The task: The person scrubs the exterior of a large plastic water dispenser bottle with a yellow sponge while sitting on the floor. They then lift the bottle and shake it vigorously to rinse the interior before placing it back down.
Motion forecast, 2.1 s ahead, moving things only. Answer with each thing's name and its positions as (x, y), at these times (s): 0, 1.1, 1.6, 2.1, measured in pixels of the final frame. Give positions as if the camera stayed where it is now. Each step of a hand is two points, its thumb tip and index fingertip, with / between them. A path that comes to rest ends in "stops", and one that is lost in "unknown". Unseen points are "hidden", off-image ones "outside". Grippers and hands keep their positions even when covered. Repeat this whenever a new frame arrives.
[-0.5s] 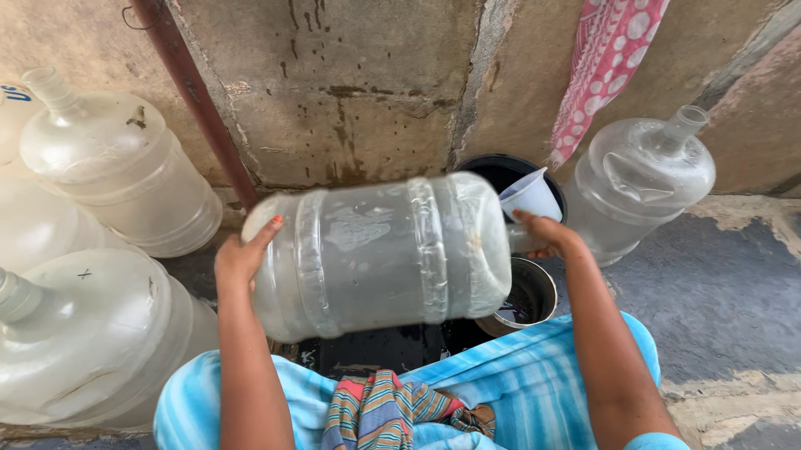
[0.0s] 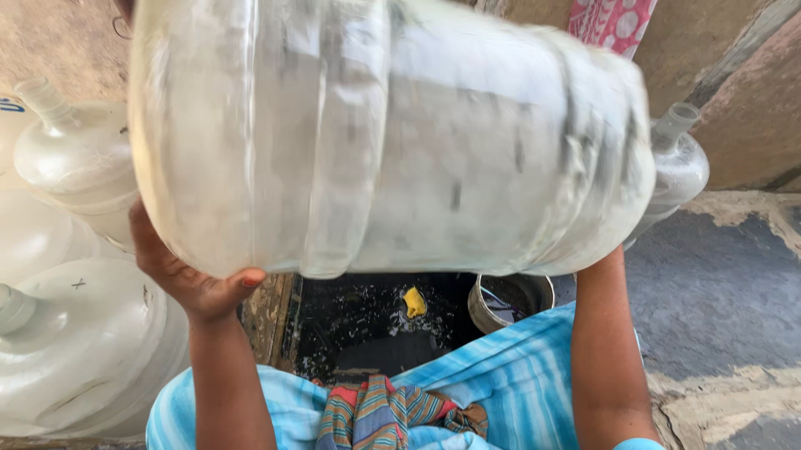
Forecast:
large clear plastic water bottle: (388, 140) (448, 136) (455, 129) (533, 135)
left hand: (249, 272)/(160, 190) (357, 208)/(234, 35) unknown
right hand: (629, 165)/(584, 152) (553, 196)/(531, 184) (457, 210)/(438, 208) (483, 216)/(459, 203)

